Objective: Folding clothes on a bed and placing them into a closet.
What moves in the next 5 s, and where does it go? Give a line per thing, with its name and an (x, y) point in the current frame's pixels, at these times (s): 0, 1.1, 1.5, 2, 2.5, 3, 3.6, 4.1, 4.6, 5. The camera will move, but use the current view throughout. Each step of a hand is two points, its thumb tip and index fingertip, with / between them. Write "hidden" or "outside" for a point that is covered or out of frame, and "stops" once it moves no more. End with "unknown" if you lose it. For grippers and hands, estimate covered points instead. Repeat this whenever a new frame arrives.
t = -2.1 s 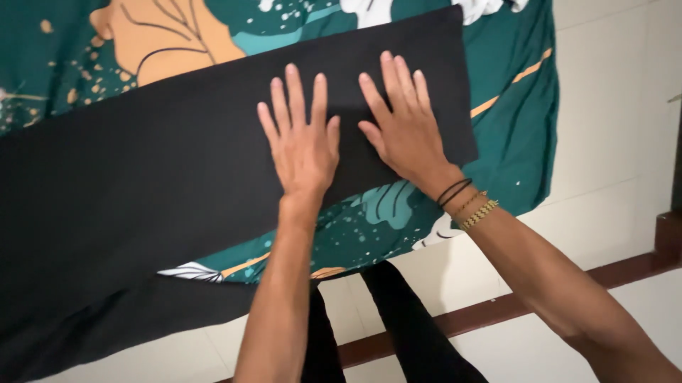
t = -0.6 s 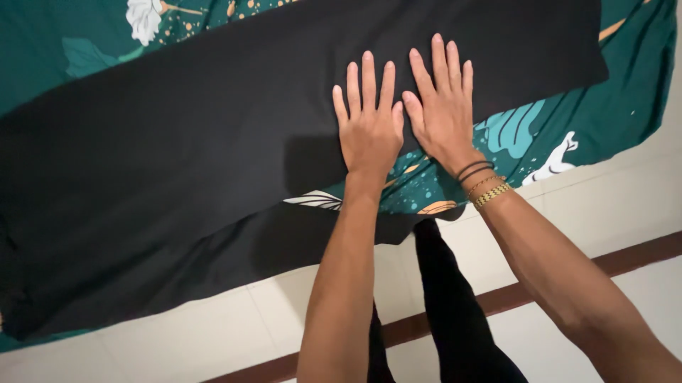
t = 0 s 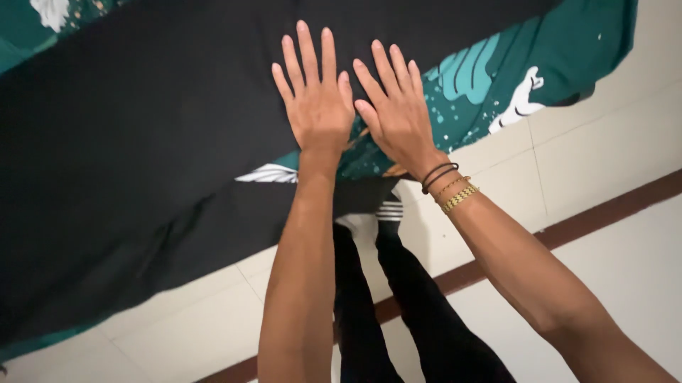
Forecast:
black trousers: (202, 122) (202, 119) (202, 120) (199, 118) (212, 125) (217, 117) (223, 118) (223, 120) (224, 113) (235, 115)
left hand: (344, 77)/(323, 32) (342, 204)/(347, 184) (340, 172)/(340, 167) (323, 173)/(326, 158) (336, 132)/(332, 123) (347, 122)/(341, 121) (390, 105)/(392, 101) (404, 119)/(400, 109) (401, 96)/(401, 89) (435, 102)/(438, 83)
right hand: (357, 105)/(358, 63) (376, 185)/(377, 179) (375, 179)/(377, 168) (379, 151)/(376, 146) (369, 121)/(367, 116) (400, 143)/(393, 120) (413, 128)/(411, 94) (472, 128)/(461, 102) (469, 88)/(462, 68) (477, 101)/(474, 79)

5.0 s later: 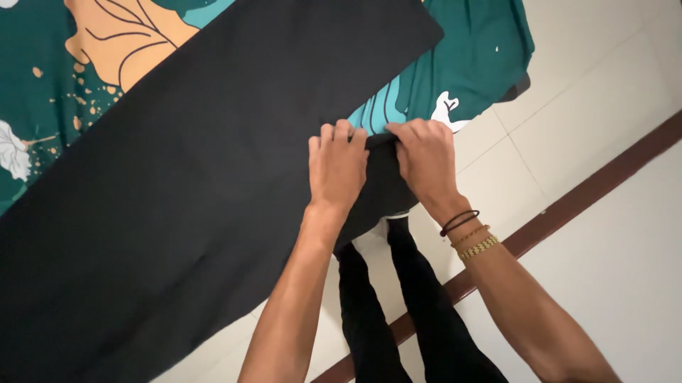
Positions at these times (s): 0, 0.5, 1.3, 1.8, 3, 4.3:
black trousers: (208, 191) (222, 185) (236, 169) (246, 160) (249, 155) (236, 174)
left hand: (365, 151)/(362, 135) (374, 125)/(371, 127) (393, 119)/(397, 110) (425, 108)/(427, 82) (436, 83)/(430, 81) (359, 131)/(342, 95)
right hand: (400, 143)/(389, 126) (410, 112)/(393, 102) (445, 124)/(438, 104) (452, 81)/(445, 59) (456, 80)/(459, 73) (440, 98)/(444, 63)

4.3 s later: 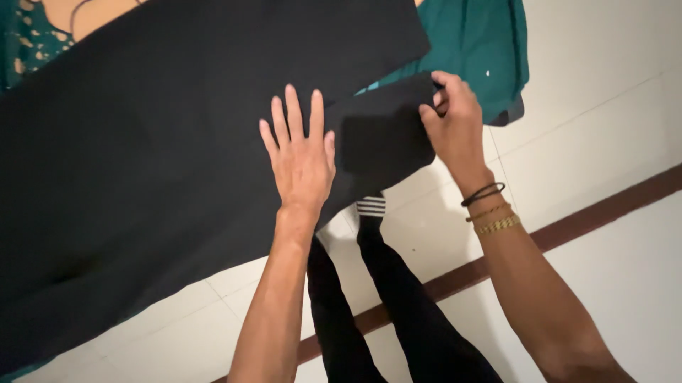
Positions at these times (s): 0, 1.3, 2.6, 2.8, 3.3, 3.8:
black trousers: (197, 149) (169, 183) (169, 183) (169, 183) (167, 161) (159, 161)
left hand: (330, 131)/(315, 90) (232, 200)/(193, 175) (291, 237)/(276, 210) (291, 221)/(286, 210) (253, 195)/(248, 184) (253, 147)/(250, 148)
right hand: (423, 112)/(433, 75) (266, 204)/(240, 177) (312, 224)/(294, 215) (326, 215)/(312, 206) (381, 159)/(372, 149) (376, 99)/(377, 91)

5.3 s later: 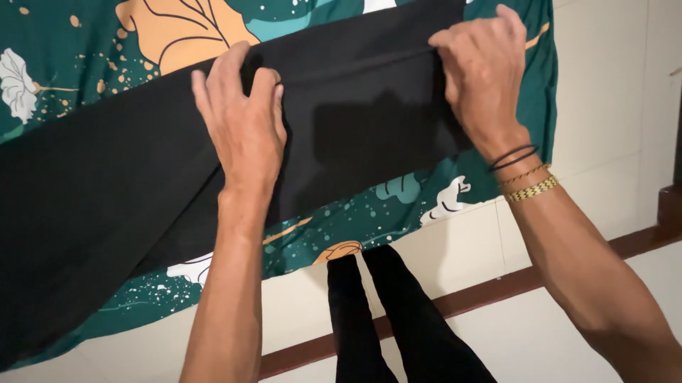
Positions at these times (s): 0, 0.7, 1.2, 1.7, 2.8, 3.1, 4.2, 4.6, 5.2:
black trousers: (202, 170) (209, 167) (245, 148) (248, 149) (260, 143) (262, 144) (251, 150) (248, 154) (253, 154)
left hand: (276, 87)/(270, 84) (280, 53)/(277, 35) (414, 140)/(409, 122) (407, 140)/(412, 130) (447, 149)/(453, 127) (462, 146)/(465, 134) (408, 57)/(420, 14) (408, 23)/(407, 14) (410, 28)/outside
right hand: (451, 49)/(439, 47) (436, 25)/(431, 3) (470, 114)/(477, 92) (489, 121)/(496, 94) (478, 149)/(496, 88) (500, 133)/(505, 84) (464, 68)/(480, 38) (451, 47)/(464, 45) (465, 38)/(478, 18)

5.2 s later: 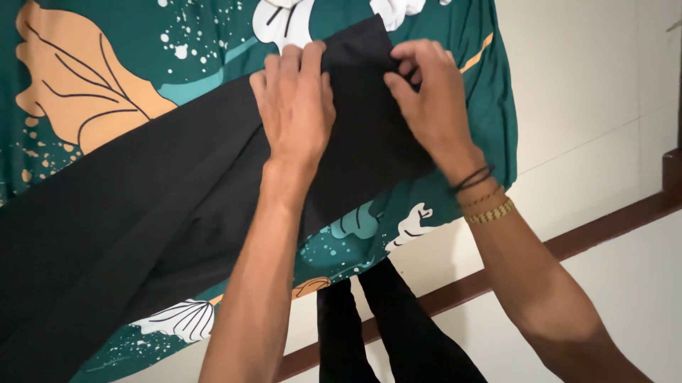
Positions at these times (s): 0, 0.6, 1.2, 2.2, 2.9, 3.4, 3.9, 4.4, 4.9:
black trousers: (202, 207) (191, 210) (210, 203) (211, 198) (189, 215) (149, 242) (122, 260) stops
left hand: (327, 74)/(322, 44) (370, 159)/(378, 132) (398, 169)/(406, 146) (395, 174)/(406, 155) (337, 208)/(328, 181) (253, 240)/(239, 225) (196, 259)/(182, 241) (131, 249)/(121, 240) (86, 227)/(75, 220)
right hand: (388, 76)/(398, 55) (413, 135)/(422, 113) (432, 178)/(443, 164) (422, 159)/(432, 150) (355, 203)/(353, 173) (266, 243)/(251, 218) (207, 248)/(186, 228) (190, 210)/(174, 196) (164, 181)/(160, 177)

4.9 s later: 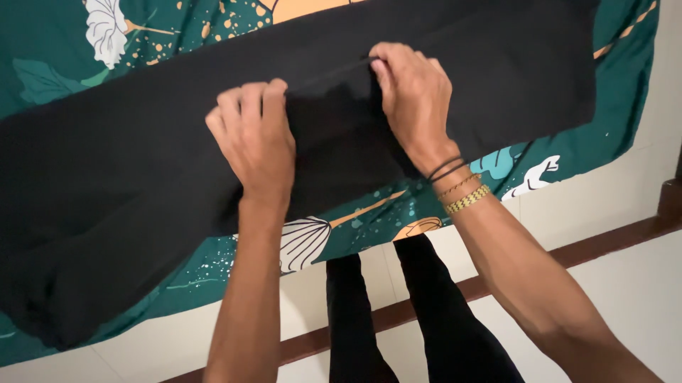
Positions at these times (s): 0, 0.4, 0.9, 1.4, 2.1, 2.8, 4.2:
black trousers: (298, 144) (291, 130) (287, 124) (293, 125) (301, 122) (293, 119) (250, 133)
left hand: (280, 95)/(279, 82) (264, 61)/(270, 46) (319, 88)/(322, 77) (327, 92)/(319, 82) (258, 59)/(248, 50) (253, 47)/(251, 39) (295, 176)/(292, 163)
right hand: (376, 62)/(377, 56) (369, 30)/(372, 28) (368, 80)/(364, 66) (372, 76)/(369, 70) (366, 13)/(369, 7) (362, 3)/outside (344, 182)/(323, 163)

